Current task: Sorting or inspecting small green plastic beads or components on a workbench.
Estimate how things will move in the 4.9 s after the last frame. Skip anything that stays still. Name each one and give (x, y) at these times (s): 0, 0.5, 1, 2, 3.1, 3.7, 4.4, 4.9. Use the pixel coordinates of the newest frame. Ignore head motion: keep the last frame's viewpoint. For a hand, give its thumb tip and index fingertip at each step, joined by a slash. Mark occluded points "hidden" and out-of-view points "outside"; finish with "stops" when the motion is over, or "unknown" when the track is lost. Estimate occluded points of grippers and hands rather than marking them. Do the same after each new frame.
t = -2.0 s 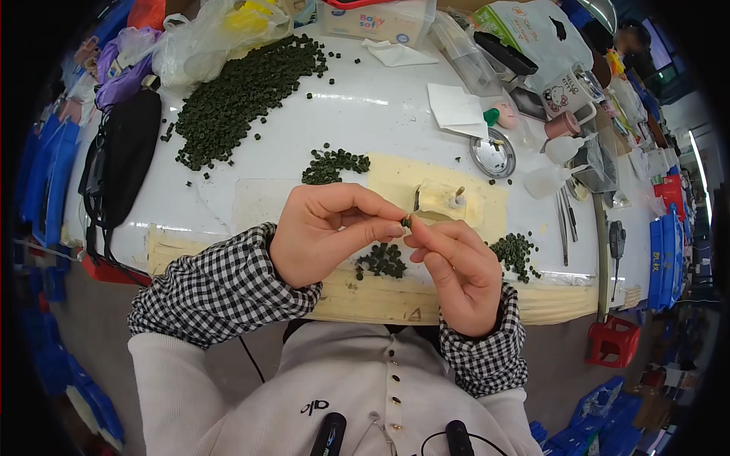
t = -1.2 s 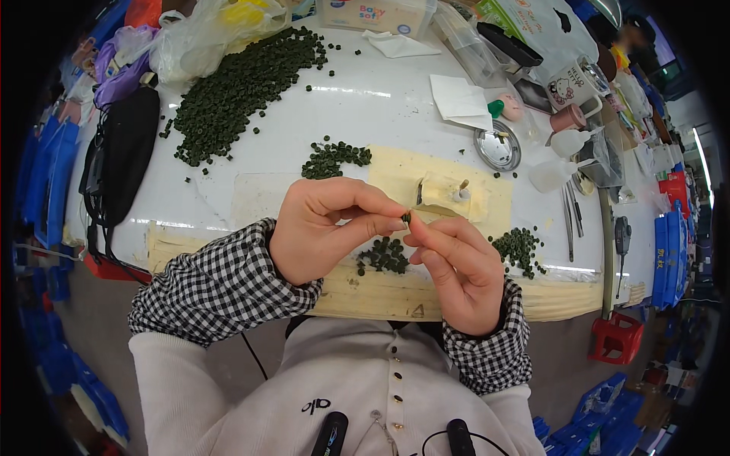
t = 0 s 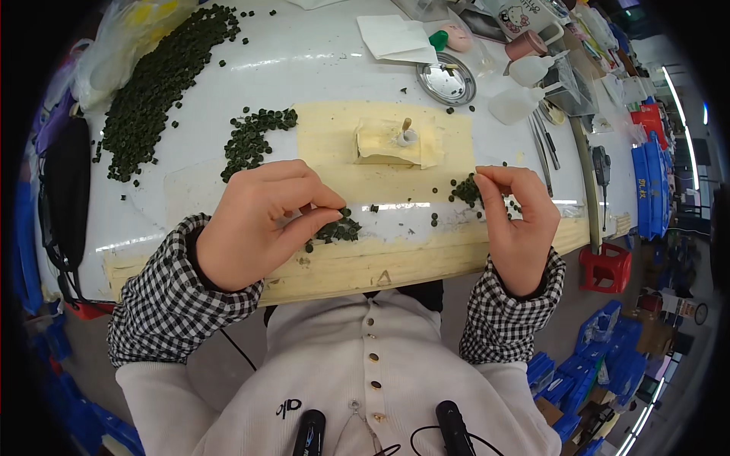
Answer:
left hand: (324, 218)/(334, 205) (266, 162)/(266, 154) (266, 195)/(264, 184) (364, 183)/(383, 168) (366, 188)/(377, 174) (358, 199)/(367, 179) (351, 197)/(366, 176) (350, 197)/(364, 182)
right hand: (483, 183)/(487, 175) (457, 189)/(463, 185) (452, 189)/(460, 186) (407, 198)/(403, 174) (398, 209)/(390, 182) (395, 213)/(386, 182) (393, 210)/(378, 181) (392, 209)/(375, 183)

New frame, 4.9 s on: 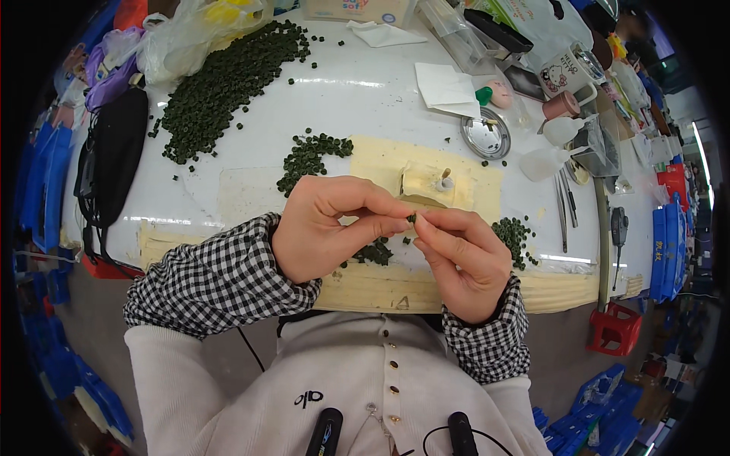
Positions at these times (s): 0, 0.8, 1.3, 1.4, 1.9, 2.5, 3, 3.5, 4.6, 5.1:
thin glue applicator needle: (446, 174) (446, 174) (463, 197) (444, 201) (434, 204) (459, 173) (445, 176) stops
dark green plastic bead: (411, 218) (408, 209) (407, 210) (407, 212) (408, 214) (406, 211) (404, 202) (405, 206) (393, 253) hidden
small dark green cap: (414, 218) (411, 210) (410, 210) (411, 213) (411, 214) (409, 211) (407, 202) (408, 206) (395, 253) hidden
left hand: (391, 225)/(405, 214) (387, 220)/(399, 207) (388, 221)/(399, 208) (388, 224)/(401, 208) (386, 224)/(401, 210) (387, 220)/(399, 207) (389, 214)/(400, 199) (384, 217)/(398, 204) (383, 253)/(385, 245) (360, 157)/(356, 150)
right hand: (423, 241)/(414, 217) (465, 182)/(472, 162) (472, 198)/(484, 182) (457, 199)/(464, 185) (440, 197)/(440, 189) (469, 168)/(478, 165) (454, 213)/(458, 188) (419, 243)/(412, 205) (470, 241)/(473, 232) (463, 254)/(468, 249)

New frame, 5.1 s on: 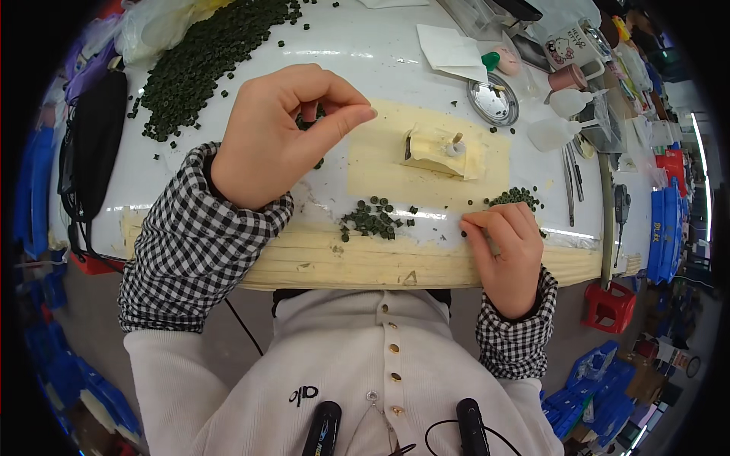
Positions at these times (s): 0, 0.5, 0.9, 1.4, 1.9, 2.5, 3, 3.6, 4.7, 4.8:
dark green plastic bead: hidden (317, 167) (338, 171) (370, 178) (409, 188) (411, 194) (405, 164) stops
small dark green cap: (470, 223) (470, 219) (471, 216) (439, 203) (425, 194) (417, 197) (410, 164) stops
left hand: (361, 118)/(356, 111) (318, 156)/(309, 147) (326, 148)/(323, 141) (393, 183)/(405, 176) (394, 194)/(406, 176) (396, 201)/(395, 188) (384, 173)/(395, 155) stops
right hand: (471, 226)/(478, 221) (473, 225)/(480, 219) (477, 225)/(483, 214) (438, 217)/(433, 188) (423, 210)/(426, 187) (418, 214)/(417, 191) (415, 204)/(411, 169) stops

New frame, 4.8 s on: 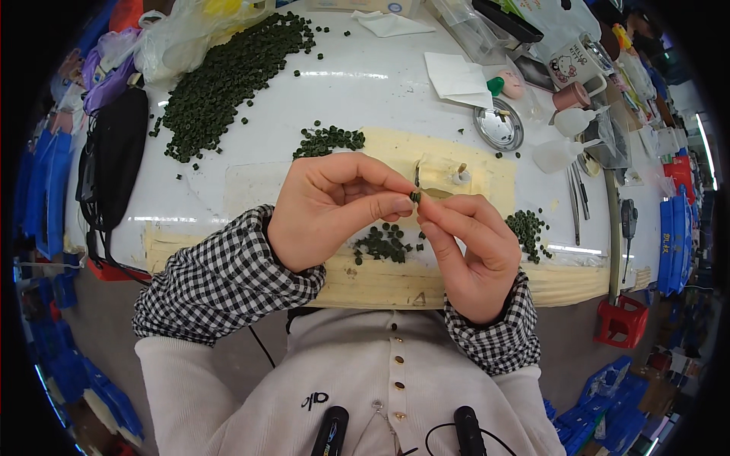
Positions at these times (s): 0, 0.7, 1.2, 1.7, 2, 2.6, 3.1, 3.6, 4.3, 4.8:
thin glue applicator needle: (461, 169) (459, 165) (450, 205) (447, 205) (478, 178) (462, 168) stops
left hand: (394, 203)/(404, 187) (395, 204)/(403, 191) (396, 213)/(408, 199) (393, 215)/(409, 199) (394, 214)/(408, 201) (393, 204)/(402, 189) (396, 203)/(404, 188) (394, 205)/(401, 192) (376, 211)/(386, 200) (337, 187)/(331, 179)
right hand: (427, 230)/(421, 197) (469, 173)/(473, 158) (464, 197)/(465, 184) (455, 198)/(454, 188) (495, 178)/(498, 173) (462, 209)/(466, 181) (424, 230)/(420, 191) (427, 228)/(421, 193) (478, 265)/(478, 252) (479, 257)/(486, 256)

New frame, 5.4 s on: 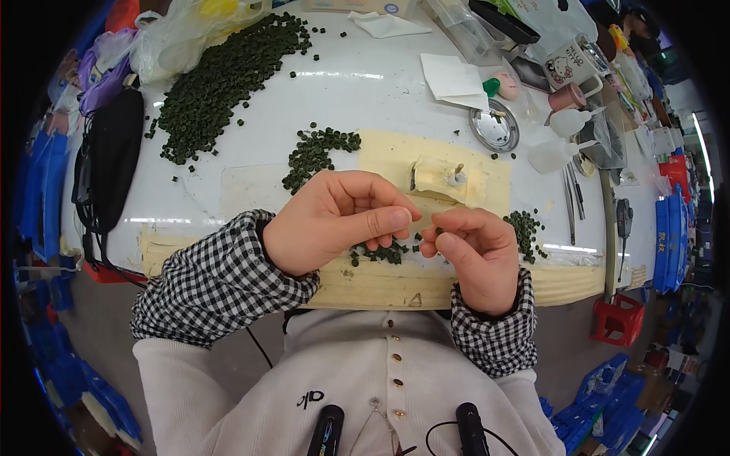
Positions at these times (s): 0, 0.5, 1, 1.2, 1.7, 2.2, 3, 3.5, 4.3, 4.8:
dark green plastic bead: hidden (410, 219) (410, 227) (414, 224) (412, 225) (413, 232) (407, 211) (409, 210) (406, 204) (407, 203)
small dark green cap: (439, 231) (443, 229) (422, 230) (422, 227) (420, 227) (416, 233) (411, 211) (413, 210) (410, 204) (411, 203)
left hand: (399, 218)/(409, 219) (398, 223)/(411, 208) (396, 237)/(404, 218) (397, 233)/(406, 217) (395, 235)/(398, 220) (395, 242)/(401, 222) (383, 221)/(400, 205) (386, 221)/(402, 205) (389, 213)/(399, 197) (390, 213)/(399, 198)
right hand: (440, 245)/(434, 220) (436, 245)/(442, 221) (424, 240)/(427, 223) (423, 239)/(427, 219) (421, 240)/(424, 221) (421, 244)/(419, 225) (418, 242)/(412, 212) (420, 241)/(413, 213) (436, 229)/(434, 199) (462, 174)/(470, 161)

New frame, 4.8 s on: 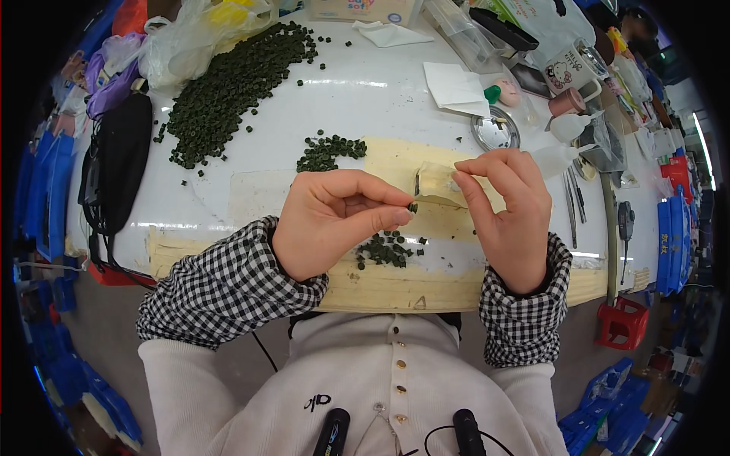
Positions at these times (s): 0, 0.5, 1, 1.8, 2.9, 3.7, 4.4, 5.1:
thin glue applicator needle: (457, 172) (446, 208) (444, 207) (461, 174) stops
dark green plastic bead: (412, 207) (413, 213) (410, 208) (405, 201) (407, 202) (408, 205) (406, 209) (387, 231)
small dark green cap: (415, 207) (416, 213) (414, 208) (410, 201) (410, 202) (412, 205) (411, 209) (389, 231)
right hand: (464, 180)/(472, 167) (468, 196)/(465, 188) (461, 199)/(456, 191) (479, 183)/(485, 161) (423, 237)/(412, 200) (424, 239)/(412, 205) (422, 239)/(411, 206) (449, 223)/(449, 193)

